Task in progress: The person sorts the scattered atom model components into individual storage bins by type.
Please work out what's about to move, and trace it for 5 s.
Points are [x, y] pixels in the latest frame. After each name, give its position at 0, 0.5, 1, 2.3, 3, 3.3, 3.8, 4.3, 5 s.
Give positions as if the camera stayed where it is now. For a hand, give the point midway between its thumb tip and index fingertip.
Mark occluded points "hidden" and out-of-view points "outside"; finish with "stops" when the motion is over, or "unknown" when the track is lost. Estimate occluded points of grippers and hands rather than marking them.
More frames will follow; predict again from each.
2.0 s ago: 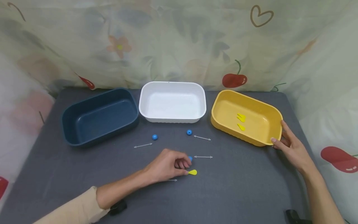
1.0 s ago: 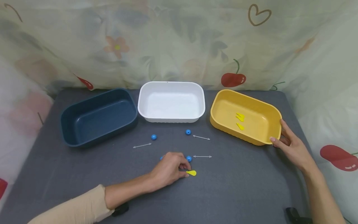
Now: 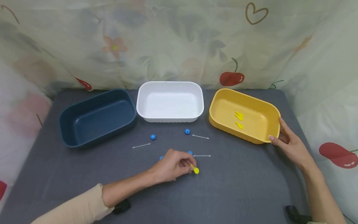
yellow teardrop-shaped orbital piece: [195, 169] [200, 158] [208, 140] [227, 115] [238, 111] [241, 113] [248, 112] [246, 116] [241, 120]
left hand: [193, 166] [199, 156] [205, 139] [224, 116] [234, 111] [237, 112] [242, 111] [240, 115] [236, 118]

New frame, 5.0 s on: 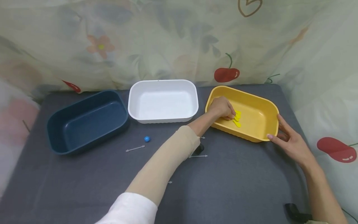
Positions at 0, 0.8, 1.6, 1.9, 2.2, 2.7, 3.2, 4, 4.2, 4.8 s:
left hand: [232, 116] [236, 110] [217, 109] [206, 111] [192, 110] [171, 112] [155, 122] [139, 141] [136, 145] [131, 149]
right hand: [270, 124] [270, 124] [271, 113] [254, 107] [235, 103] [212, 102] [196, 103] [191, 104] stops

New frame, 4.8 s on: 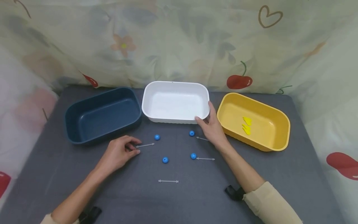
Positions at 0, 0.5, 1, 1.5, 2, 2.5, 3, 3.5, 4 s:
thin gray connector rod: [145, 145] [146, 145] [148, 146] [151, 146] [154, 138] [160, 125] [163, 111] [167, 100] [174, 96]
left hand: [141, 146] [142, 146] [143, 146] [145, 146] [147, 140] [152, 125] [155, 112] [160, 104] [167, 98]

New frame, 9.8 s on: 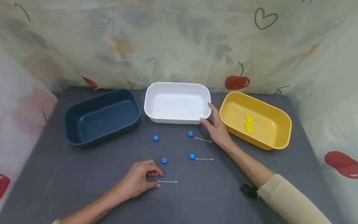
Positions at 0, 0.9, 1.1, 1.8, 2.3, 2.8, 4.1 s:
thin gray connector rod: [168, 182] [169, 172] [170, 168] [174, 136] [176, 113] [177, 99] [182, 97]
left hand: [163, 179] [162, 171] [163, 166] [165, 134] [167, 113] [169, 100] [174, 97]

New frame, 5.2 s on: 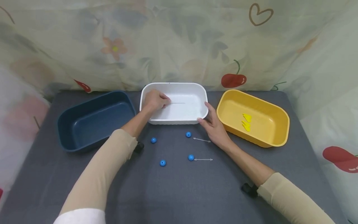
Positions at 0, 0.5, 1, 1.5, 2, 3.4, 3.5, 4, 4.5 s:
thin gray connector rod: [202, 140] [202, 140] [202, 140] [202, 140] [202, 140] [201, 142] [200, 143] [198, 139] [194, 135]
left hand: [170, 102] [174, 95] [177, 102] [183, 122] [190, 139] [194, 140] [193, 141] [192, 141] [190, 140]

